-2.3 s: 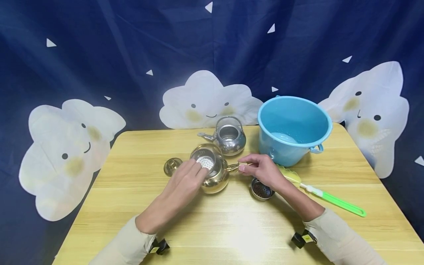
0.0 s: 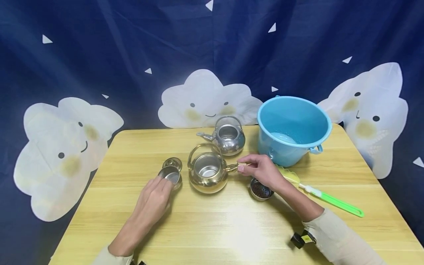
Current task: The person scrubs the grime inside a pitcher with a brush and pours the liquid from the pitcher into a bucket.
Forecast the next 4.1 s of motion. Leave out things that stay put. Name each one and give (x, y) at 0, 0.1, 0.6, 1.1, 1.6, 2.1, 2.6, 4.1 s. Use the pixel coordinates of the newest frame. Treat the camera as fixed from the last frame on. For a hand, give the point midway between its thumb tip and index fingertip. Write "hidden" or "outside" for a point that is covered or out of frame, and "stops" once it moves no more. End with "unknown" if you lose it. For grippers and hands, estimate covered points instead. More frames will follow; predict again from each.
left hand: (169, 189) (168, 190) (168, 192) (170, 192) (171, 193) (171, 189) (172, 175) (186, 163)
right hand: (237, 166) (237, 166) (237, 166) (237, 166) (237, 167) (238, 167) (238, 166) (251, 170)

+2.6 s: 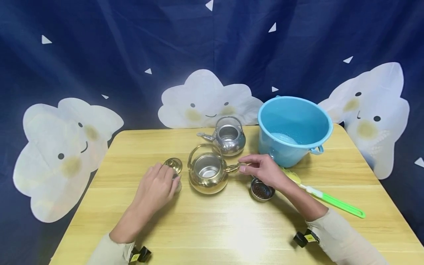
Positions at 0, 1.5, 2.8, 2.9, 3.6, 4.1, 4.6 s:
left hand: (172, 176) (187, 164) stops
right hand: (239, 166) (251, 171) (293, 181) (296, 183) (309, 188) (315, 194) (319, 196)

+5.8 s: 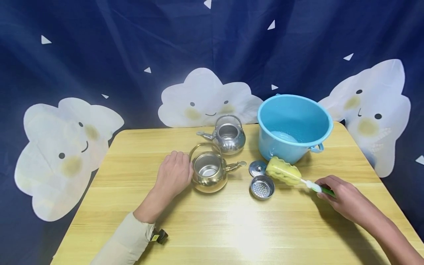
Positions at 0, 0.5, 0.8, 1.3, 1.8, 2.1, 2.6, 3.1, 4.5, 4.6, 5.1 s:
yellow sponge brush with green handle: (314, 186) (312, 184) (309, 183) (306, 182) (301, 181) (295, 180) (279, 178) (265, 174) (236, 157) (235, 157) (237, 161)
right hand: (318, 192) (314, 189) (312, 188) (308, 187) (303, 186) (296, 185) (282, 181) (268, 176) (243, 155) (241, 156) (241, 167)

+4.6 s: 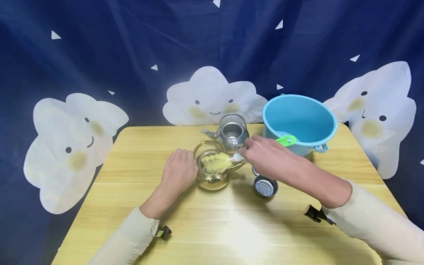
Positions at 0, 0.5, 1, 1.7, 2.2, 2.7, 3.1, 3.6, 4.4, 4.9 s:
yellow sponge brush with green handle: (240, 155) (242, 160) (238, 165) (227, 158) (228, 154) (230, 152) (233, 151) (236, 156) (236, 162) (237, 161)
right hand: (247, 154) (246, 165) (247, 166) (246, 168) (247, 151) (246, 143) (243, 153) (243, 165) (244, 170) (245, 168)

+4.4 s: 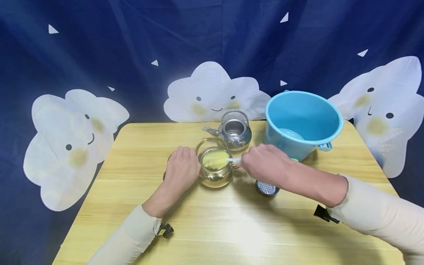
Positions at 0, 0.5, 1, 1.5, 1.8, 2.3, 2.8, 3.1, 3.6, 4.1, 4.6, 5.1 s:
yellow sponge brush with green handle: (238, 160) (240, 160) (242, 157) (254, 157) (259, 157) (273, 160) (284, 165) (289, 167) (299, 169) (306, 173) (310, 176) (316, 178)
right hand: (246, 169) (248, 167) (250, 164) (262, 165) (264, 163) (275, 162) (285, 169) (290, 171) (299, 175) (308, 181) (316, 183) (322, 187)

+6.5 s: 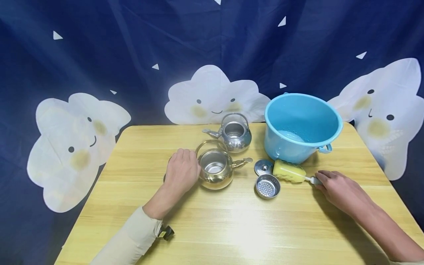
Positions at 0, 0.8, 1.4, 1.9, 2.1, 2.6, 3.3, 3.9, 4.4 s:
right hand: (319, 184) (291, 176) (271, 170) (258, 165) (253, 164) (247, 160) (244, 162) (243, 163) (246, 160)

